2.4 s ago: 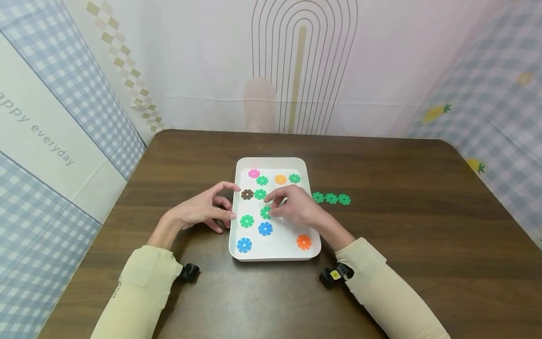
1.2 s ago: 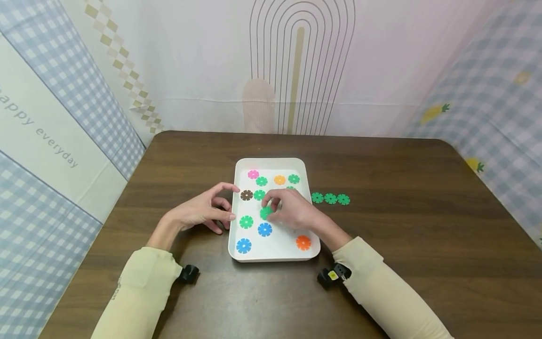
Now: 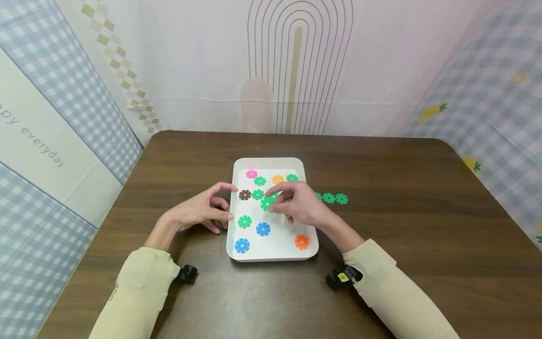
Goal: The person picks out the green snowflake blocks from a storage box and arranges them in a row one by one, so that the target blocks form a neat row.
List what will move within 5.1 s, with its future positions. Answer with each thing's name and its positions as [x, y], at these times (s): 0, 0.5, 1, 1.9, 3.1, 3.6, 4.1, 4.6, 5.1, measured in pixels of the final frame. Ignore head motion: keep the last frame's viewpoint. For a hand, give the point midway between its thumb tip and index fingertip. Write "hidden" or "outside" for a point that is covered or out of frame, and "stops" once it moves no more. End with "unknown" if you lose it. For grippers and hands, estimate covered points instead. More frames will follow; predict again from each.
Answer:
green snowflake block: [267, 203] [279, 197] [297, 197] [323, 193] [356, 196] stops
right hand: [269, 204] [283, 198] [301, 198] [326, 194] [360, 195] [360, 197] [360, 198] [360, 194] [329, 184]

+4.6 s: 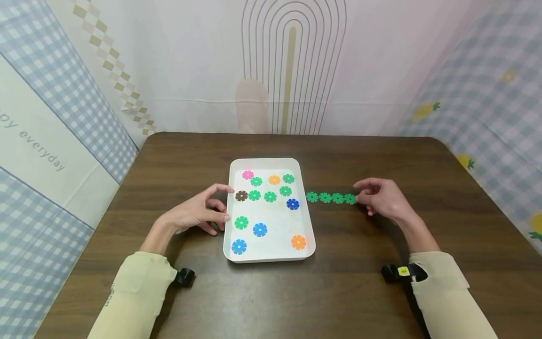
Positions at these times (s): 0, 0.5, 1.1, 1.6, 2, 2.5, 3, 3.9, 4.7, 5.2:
green snowflake block: [241, 223] [241, 223] [241, 223] [241, 223] [241, 223] [241, 223] [241, 222] [238, 223] [249, 215] [261, 207]
right hand: [356, 193] [325, 184] [267, 202] [247, 214] [245, 217] [242, 221] [243, 222] [240, 222] [251, 214] [264, 207]

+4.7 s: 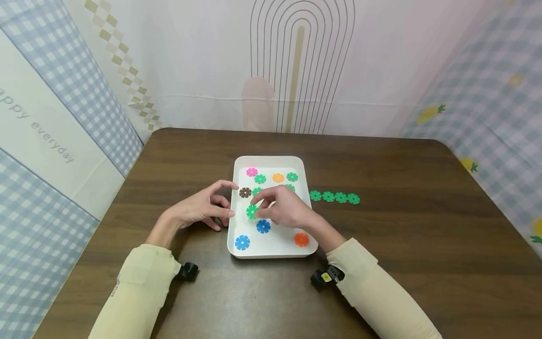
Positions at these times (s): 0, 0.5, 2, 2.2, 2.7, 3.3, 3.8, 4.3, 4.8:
green snowflake block: [252, 212] [264, 204] [331, 192] [341, 190] [355, 189] [367, 194] [367, 197] stops
right hand: [255, 211] [267, 204] [334, 192] [344, 188] [360, 188] [371, 194] [371, 196] [371, 197] [367, 188]

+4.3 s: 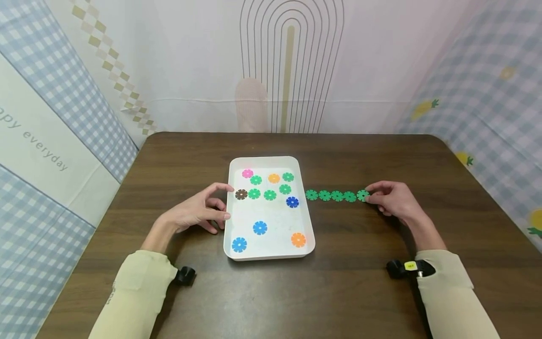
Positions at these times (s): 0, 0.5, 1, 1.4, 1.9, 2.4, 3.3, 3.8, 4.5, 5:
right hand: [367, 195] [364, 185] [323, 181] [297, 184] [277, 188] [272, 191] [271, 197] [269, 198] [269, 192] [283, 189]

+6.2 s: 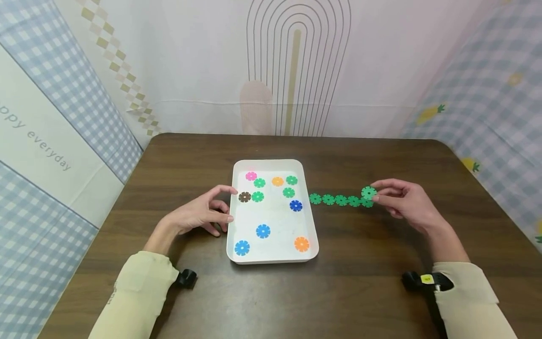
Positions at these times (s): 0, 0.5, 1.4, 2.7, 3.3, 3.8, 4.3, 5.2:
green snowflake block: [368, 193] [381, 195] [381, 200] stops
right hand: [373, 194] [386, 195] [386, 200] [365, 187] [308, 185] [294, 188] [290, 192] [288, 195]

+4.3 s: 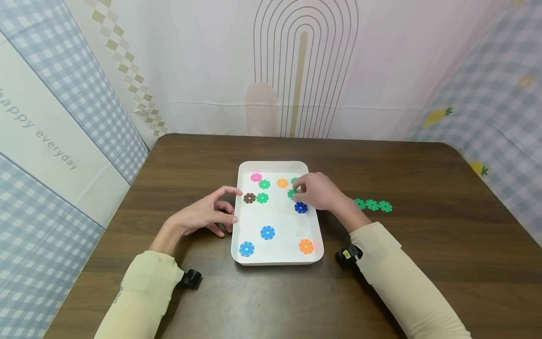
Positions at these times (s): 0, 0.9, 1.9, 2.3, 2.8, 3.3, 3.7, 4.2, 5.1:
green snowflake block: [293, 194] [291, 197] [291, 196] [292, 196] [291, 195] [293, 191] [298, 185] [315, 190] [352, 195]
right hand: [295, 193] [293, 197] [292, 196] [292, 195] [292, 194] [294, 190] [301, 184] [318, 189] [355, 194]

